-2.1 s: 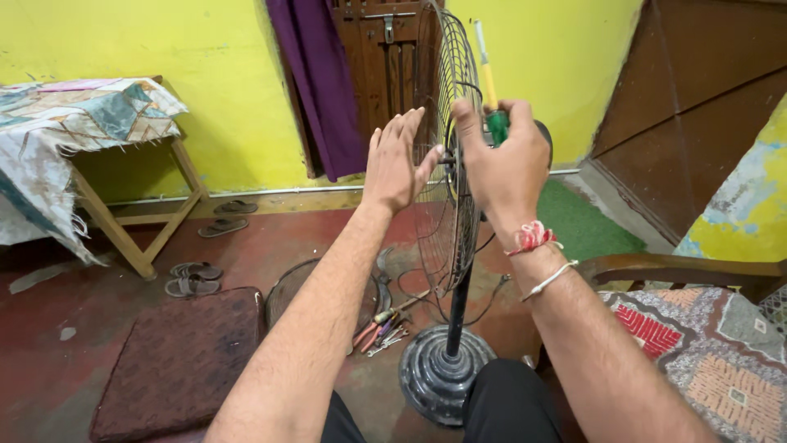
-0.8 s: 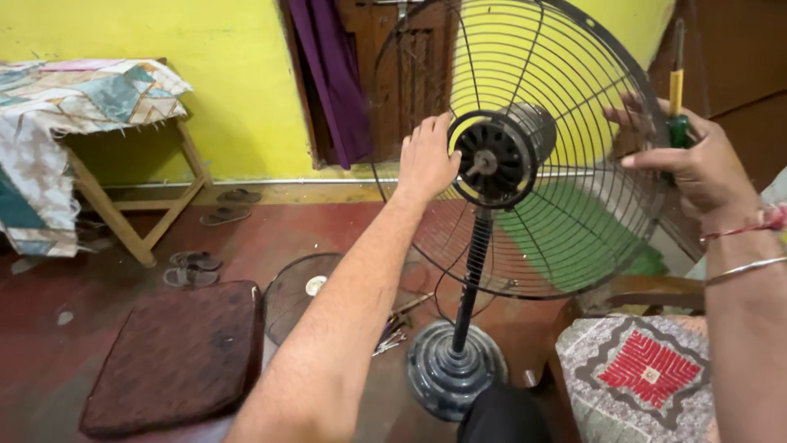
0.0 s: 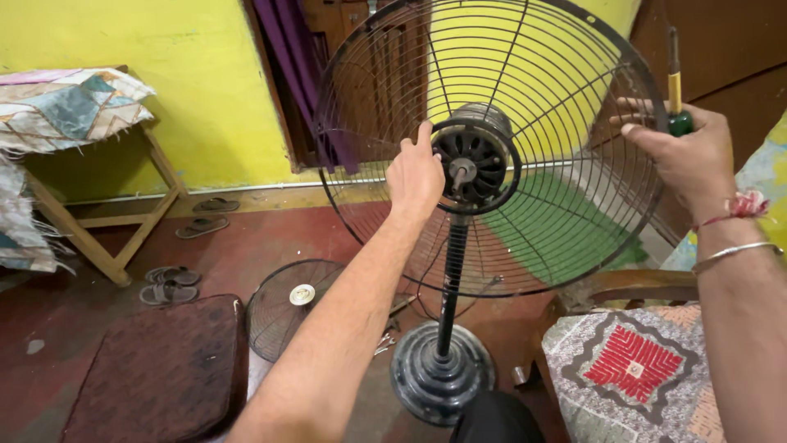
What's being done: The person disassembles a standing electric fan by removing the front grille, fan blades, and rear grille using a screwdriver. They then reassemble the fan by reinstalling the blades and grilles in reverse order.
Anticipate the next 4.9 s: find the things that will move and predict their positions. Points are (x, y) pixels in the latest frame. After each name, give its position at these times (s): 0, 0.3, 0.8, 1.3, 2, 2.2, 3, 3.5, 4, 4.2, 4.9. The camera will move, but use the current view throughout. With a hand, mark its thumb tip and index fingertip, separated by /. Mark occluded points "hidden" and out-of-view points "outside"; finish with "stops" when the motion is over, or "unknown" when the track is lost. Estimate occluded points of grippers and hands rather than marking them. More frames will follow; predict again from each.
green-handled screwdriver: (675, 101) (674, 100) (674, 125) (500, 179) (492, 184) (488, 188) (522, 232) (660, 333) (672, 380) (671, 378) (653, 407)
black pedestal fan with rear grille: (469, 167) (460, 170) (461, 169) (456, 166) (470, 345) stops
left hand: (439, 156)/(425, 123) (432, 165)/(416, 134) (433, 186)/(416, 141) (458, 205)/(459, 182) (464, 186)/(448, 212) (457, 191)/(442, 216) (498, 250)/(483, 261) (636, 357)/(639, 346) (651, 416)/(655, 389) (638, 412)/(643, 385) (455, 343)/(447, 311)
right hand: (626, 130)/(632, 112) (623, 117)/(642, 120) (648, 126)/(666, 136) (487, 183)/(494, 182) (478, 193)/(483, 192) (476, 198)/(479, 194) (510, 244)/(516, 243) (653, 349)/(648, 345) (674, 405)/(682, 394) (670, 403)/(680, 389) (484, 326)/(492, 308)

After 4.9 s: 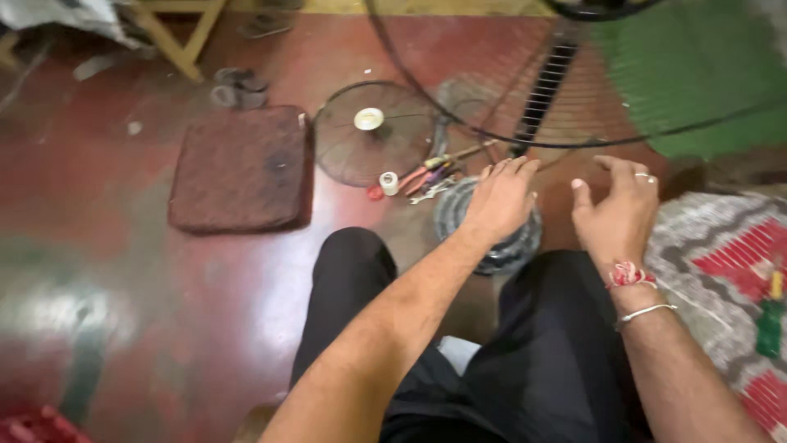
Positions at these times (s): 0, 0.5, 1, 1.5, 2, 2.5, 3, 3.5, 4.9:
small white jar of screws: (389, 183) (389, 183) (389, 183) (389, 183) (389, 183) (389, 184) (390, 197) (393, 197) (436, 185)
small red lid: (375, 193) (375, 193) (375, 193) (375, 193) (375, 193) (375, 193) (378, 194) (384, 208) (384, 208)
left hand: (532, 198)/(534, 161) (383, 192)/(374, 162) (354, 189)/(351, 173) (364, 179)/(361, 170) (370, 193)/(367, 188) (381, 209)/(380, 197) (382, 209)/(382, 203) (373, 194)/(372, 188) (420, 182)/(418, 180)
right hand: (578, 184)/(598, 165) (419, 195)/(423, 172) (413, 200)/(415, 180) (387, 194)/(388, 181) (389, 196)/(388, 176) (392, 192)/(387, 174) (392, 203)/(389, 189) (394, 204)/(392, 189) (434, 196)/(435, 172)

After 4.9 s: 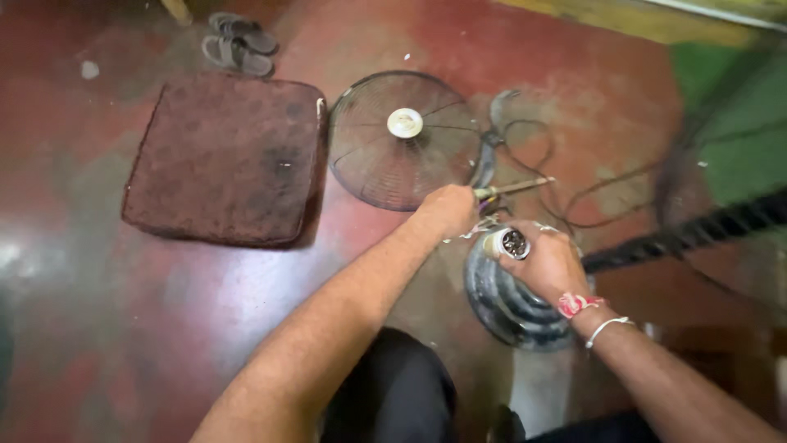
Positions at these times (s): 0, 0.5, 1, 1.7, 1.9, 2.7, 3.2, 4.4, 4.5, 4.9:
small white jar of screws: (508, 244) outside outside outside outside outside outside outside outside hidden
left hand: (472, 222)/(467, 216) (689, 300)/(685, 291) outside outside outside outside outside outside outside (500, 280)/(502, 256)
right hand: (502, 258)/(508, 224) (745, 371)/(772, 330) outside outside outside outside outside outside outside (561, 351)/(584, 321)

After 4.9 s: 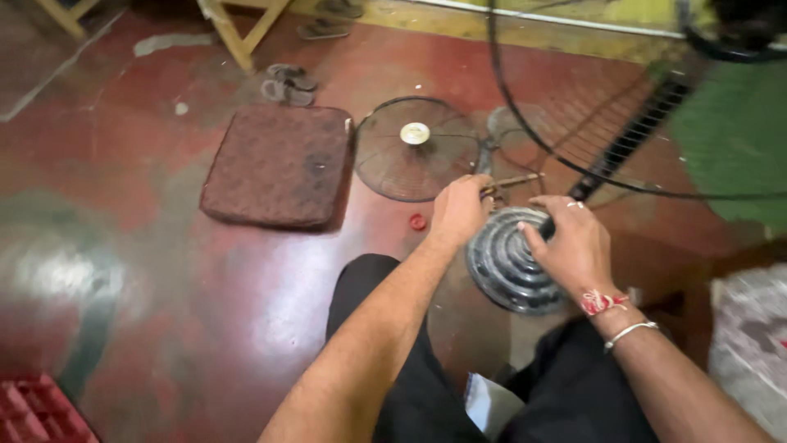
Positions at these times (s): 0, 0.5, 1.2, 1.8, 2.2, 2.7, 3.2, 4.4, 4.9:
round wire front grille with white cap: (414, 135) (414, 135) (414, 135) (420, 136) (420, 125) (417, 136) (377, 170) (352, 200) (352, 200)
curved black fan blade: (488, 144) (488, 144) (488, 144) (488, 144) (488, 144) (488, 144) (488, 144) (488, 144) (476, 155)
left hand: (488, 201)/(488, 185) (416, 180)/(411, 170) (421, 206)/(415, 186) (423, 220)/(410, 207) (411, 190)/(390, 198) (387, 172)/(378, 184) (308, 193)/(301, 202) (438, 207)/(437, 183) (435, 201)/(434, 194)
right hand: (522, 225)/(535, 202) (439, 203)/(445, 187) (435, 206)/(434, 183) (437, 213)/(432, 186) (432, 188)/(429, 178) (416, 178)/(413, 167) (359, 206)/(358, 196) (467, 192)/(473, 178) (451, 203)/(456, 199)

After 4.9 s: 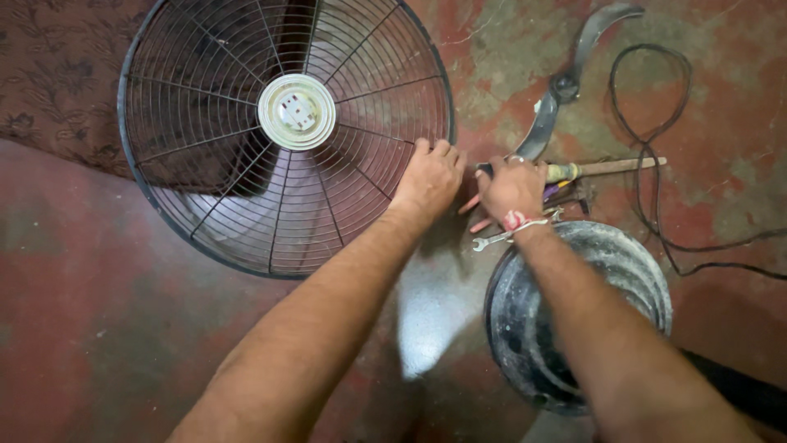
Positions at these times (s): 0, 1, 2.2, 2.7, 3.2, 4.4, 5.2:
curved black fan blade: (563, 86) (537, 94) hidden hidden hidden hidden hidden
left hand: (454, 175)/(455, 157) (462, 190)/(457, 169) unknown
right hand: (482, 175)/(493, 167) (536, 157)/(536, 153) unknown

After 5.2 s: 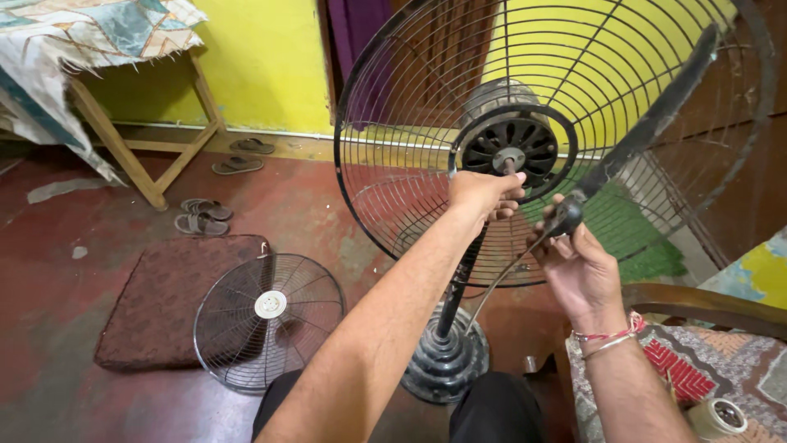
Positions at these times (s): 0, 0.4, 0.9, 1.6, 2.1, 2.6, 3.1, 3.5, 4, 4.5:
curved black fan blade: (566, 217) (567, 222) (559, 221) (527, 201) (511, 207) (511, 199) (509, 195) (509, 192) (510, 196) (511, 188)
left hand: (522, 177)/(517, 188) (511, 180)/(518, 188) (516, 187)/(522, 193) (509, 211)/(515, 205) (512, 222)/(505, 210) (515, 216)/(508, 205) (515, 209)/(512, 199) (515, 207)/(511, 203) (519, 211)/(512, 197) (517, 205)/(512, 195)
right hand: (581, 228)/(558, 202) (584, 234)/(559, 202) (576, 227)/(558, 198) (535, 215)/(548, 182) (522, 216)/(531, 179) (523, 206)/(531, 174) (523, 202)/(528, 168) (523, 198)/(528, 164) (525, 200)/(525, 169) (526, 194)/(526, 163)

